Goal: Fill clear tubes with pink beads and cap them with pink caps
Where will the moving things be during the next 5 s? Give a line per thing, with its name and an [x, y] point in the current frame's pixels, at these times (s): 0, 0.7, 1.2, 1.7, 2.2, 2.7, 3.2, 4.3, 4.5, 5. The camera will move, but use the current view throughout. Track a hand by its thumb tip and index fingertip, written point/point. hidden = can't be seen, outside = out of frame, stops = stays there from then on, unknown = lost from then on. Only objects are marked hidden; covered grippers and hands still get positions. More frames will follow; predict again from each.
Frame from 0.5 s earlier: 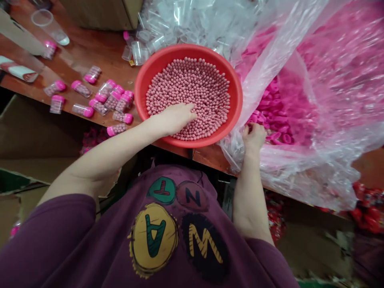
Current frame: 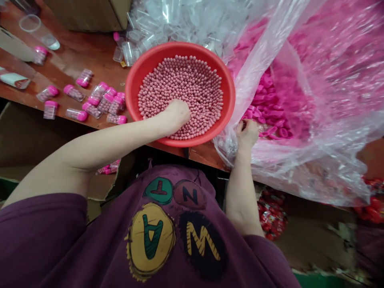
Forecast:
clear plastic tube: hidden [189, 111] [184, 111] [184, 113] [184, 107] [185, 109] [181, 110] [181, 113] [171, 107] hidden
pink cap: hidden [250, 99] [193, 98] [195, 109] [189, 94] [186, 97] [182, 99] [185, 104] [172, 97] hidden
left hand: [180, 117]/[183, 120] [191, 115]/[193, 110] [184, 105]/[189, 105] [185, 107]/[187, 111] [183, 104]/[188, 101] [187, 103]/[188, 104] [185, 96]/[184, 100] [191, 101]/[187, 110] [171, 92]/[170, 96] [148, 91]/[154, 88]
right hand: [241, 123]/[239, 122] [242, 104]/[253, 90] [196, 99]/[189, 91] [198, 110]/[191, 108] [190, 96]/[190, 91] [191, 97]/[184, 96] [186, 106]/[180, 95] [178, 116]/[183, 98] [171, 122]/[176, 94] [171, 131]/[167, 127]

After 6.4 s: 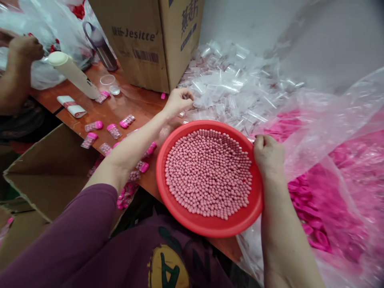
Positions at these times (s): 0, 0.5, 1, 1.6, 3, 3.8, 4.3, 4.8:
red basin of pink beads: [209, 178] [208, 180] [200, 180] [211, 180] [216, 184] [208, 188] stops
handful of clear tubes: hidden hidden hidden [210, 145] [198, 195] stops
clear plastic tube: hidden hidden hidden hidden [216, 107] [216, 158] [213, 170] [212, 163]
left hand: [190, 106]/[194, 104] [197, 126]/[206, 115] [216, 127]/[215, 124] [206, 156]/[223, 139] [211, 118]/[221, 98] [218, 168]/[206, 163] [208, 173]/[208, 158] [215, 176]/[212, 173]
right hand: [259, 140]/[256, 145] [258, 140]/[249, 143] [256, 142]/[248, 145] [256, 141]/[250, 147] [263, 134]/[259, 128] [207, 176]/[211, 161] [210, 179]/[215, 169] [213, 173]/[218, 163]

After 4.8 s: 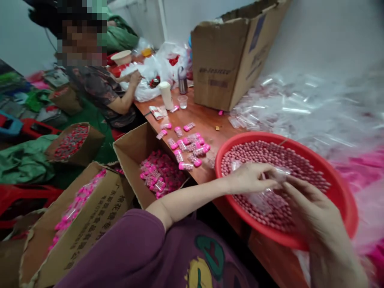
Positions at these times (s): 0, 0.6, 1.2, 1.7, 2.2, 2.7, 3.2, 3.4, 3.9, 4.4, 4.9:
clear plastic tube: [279, 173] [278, 176] [251, 154] [261, 166] [273, 181] [287, 199] [277, 200] [275, 200] [277, 204] [278, 204] [273, 204]
pink cap: hidden hidden hidden hidden outside outside [287, 190] [299, 199] [290, 201] [285, 197] [280, 197]
left hand: [283, 186]/[279, 182] [276, 173]/[270, 163] [266, 162]/[258, 146] unknown
right hand: [282, 181]/[285, 176] [267, 176]/[265, 172] [263, 177]/[258, 163] [258, 207]/[250, 194] outside outside [296, 194]/[302, 198] [304, 201]/[312, 206] [296, 204]/[299, 209] [292, 202]/[292, 197] [286, 204]/[278, 198]

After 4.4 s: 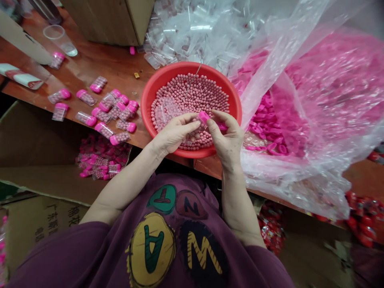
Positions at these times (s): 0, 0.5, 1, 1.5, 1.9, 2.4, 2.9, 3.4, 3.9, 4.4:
clear plastic tube: [200, 126] [197, 127] [196, 126] [198, 125] [196, 126] [192, 123] [193, 123] [194, 126] [91, 117] hidden
pink cap: [203, 117] [200, 119] [199, 117] [201, 117] [199, 118] [194, 114] [198, 116] [200, 119] [94, 107] hidden
left hand: [205, 121]/[205, 118] [204, 120]/[204, 122] [201, 117]/[200, 118] [207, 119]/[204, 119] [205, 120]/[204, 120] [201, 114]/[197, 112] [203, 120]/[201, 116] [205, 123]/[202, 115] [105, 115]/[90, 102] [147, 115]/[149, 112]
right hand: [207, 118]/[208, 114] [205, 122]/[199, 120] [206, 122]/[214, 106] [205, 121]/[205, 120] [204, 122]/[199, 118] [200, 124]/[199, 111] [192, 129]/[196, 114] [189, 130]/[199, 117] [204, 120]/[200, 119] [199, 126]/[196, 119]

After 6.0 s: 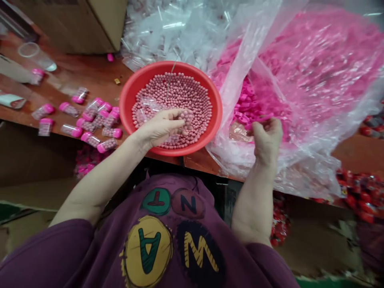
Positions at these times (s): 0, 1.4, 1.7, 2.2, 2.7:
clear plastic tube: [187, 119] [178, 130] [178, 125] [176, 122] [175, 126]
pink cap: hidden [184, 124] [190, 114] [178, 115] [177, 117]
left hand: [187, 124]/[191, 116] [181, 122]/[182, 123] [180, 120]/[182, 119] stops

